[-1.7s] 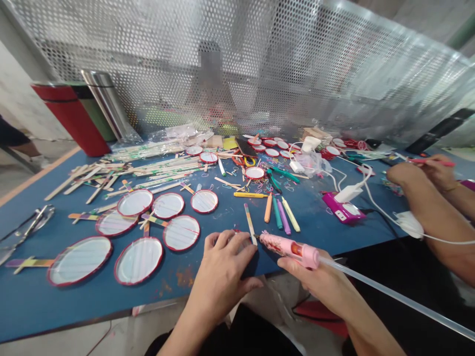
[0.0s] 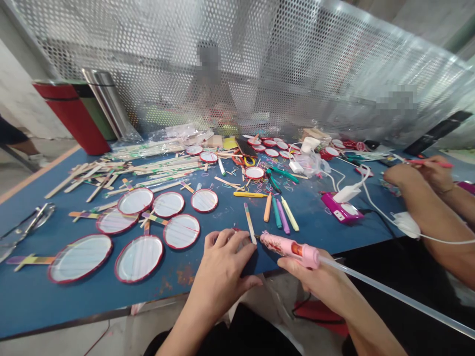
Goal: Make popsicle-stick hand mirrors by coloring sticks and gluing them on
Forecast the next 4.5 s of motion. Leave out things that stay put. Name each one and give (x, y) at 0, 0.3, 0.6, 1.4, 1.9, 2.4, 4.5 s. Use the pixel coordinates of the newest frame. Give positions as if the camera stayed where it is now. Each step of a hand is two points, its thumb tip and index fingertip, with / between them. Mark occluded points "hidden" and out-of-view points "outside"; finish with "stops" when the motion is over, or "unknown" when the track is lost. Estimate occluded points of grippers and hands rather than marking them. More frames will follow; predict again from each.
pink hot glue gun: (293, 250) (290, 244) (286, 240) (290, 246) (292, 253) (286, 242) (295, 256)
right hand: (278, 256)/(266, 238) (274, 251)/(263, 233) (272, 246)/(261, 228) (275, 253)/(262, 234) (277, 259)/(265, 243) (272, 250)/(261, 233) (279, 263)/(268, 243)

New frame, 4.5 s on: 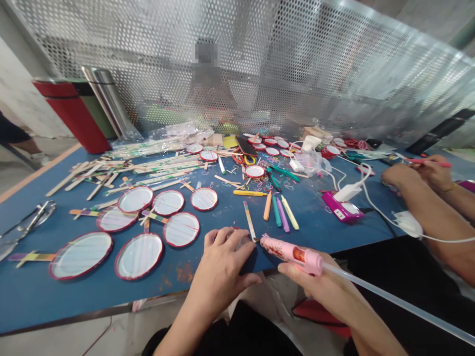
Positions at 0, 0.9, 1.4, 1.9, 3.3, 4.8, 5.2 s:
pink hot glue gun: (295, 254) (286, 237) hidden hidden (286, 239) (290, 250) (292, 254)
right hand: (279, 261)/(267, 242) (271, 244)/(260, 224) unknown

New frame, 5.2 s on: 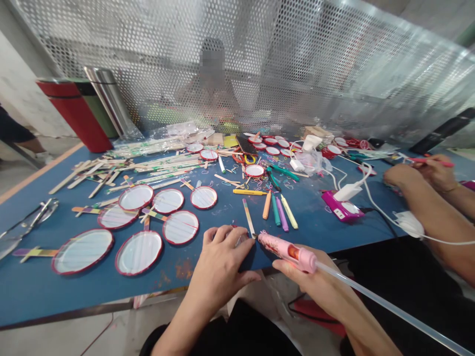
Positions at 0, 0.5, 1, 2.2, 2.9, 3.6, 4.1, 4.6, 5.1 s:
pink hot glue gun: (290, 252) (290, 251) (290, 248) (283, 236) (282, 234) (281, 232) (309, 220) (317, 208) (317, 209)
right hand: (276, 258)/(266, 244) (276, 258)/(268, 246) (274, 254)/(265, 236) (269, 243)/(266, 236) unknown

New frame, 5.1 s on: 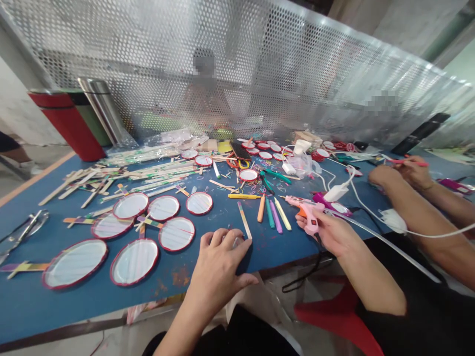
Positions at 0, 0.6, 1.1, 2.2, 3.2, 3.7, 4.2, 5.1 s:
round red-rimmed mirror: hidden hidden (235, 250) (241, 239) (251, 234) stops
left hand: (256, 278)/(252, 242) (257, 278)/(252, 242) (229, 240)/(241, 228) (221, 239)/(225, 238) (241, 248)/(244, 234) (239, 247)/(242, 233) stops
right hand: (309, 210)/(304, 208) (319, 213)/(319, 210) (327, 218)/(327, 213) (257, 252)/(249, 257) (268, 242)/(261, 247) (266, 244)/(261, 249) (264, 245)/(259, 250) (265, 243)/(262, 237)

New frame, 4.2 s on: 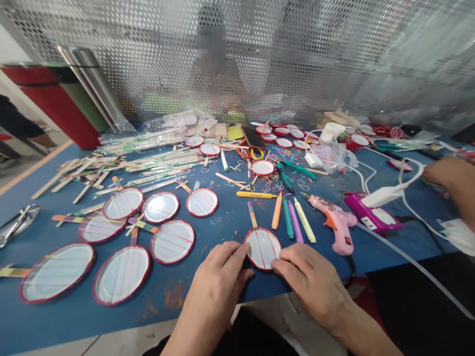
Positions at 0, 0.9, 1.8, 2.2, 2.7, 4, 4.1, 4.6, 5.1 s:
left hand: (246, 261)/(251, 247) (245, 260)/(250, 248) (227, 256)/(224, 232) (204, 262)/(209, 258) (232, 252)/(240, 234) (243, 258)/(250, 244) (243, 259)/(251, 244) (240, 256)/(250, 243) (239, 255)/(250, 243)
right hand: (279, 265)/(273, 268) (281, 265)/(278, 254) (243, 302)/(248, 237) (244, 304)/(247, 236) (243, 289)/(250, 235) (247, 279)/(253, 230) (248, 278)/(253, 230) (247, 284)/(252, 231) (247, 282)/(252, 231)

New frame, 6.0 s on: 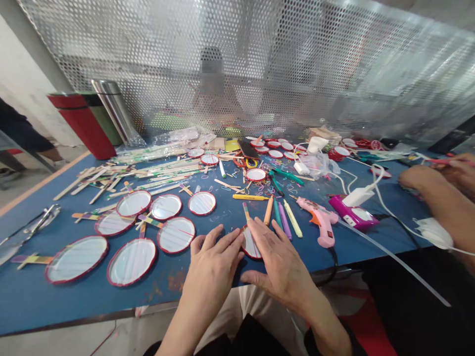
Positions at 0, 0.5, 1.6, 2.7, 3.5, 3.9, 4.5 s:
right hand: (241, 272)/(248, 223) (247, 264)/(256, 223) (245, 261)/(256, 223) stops

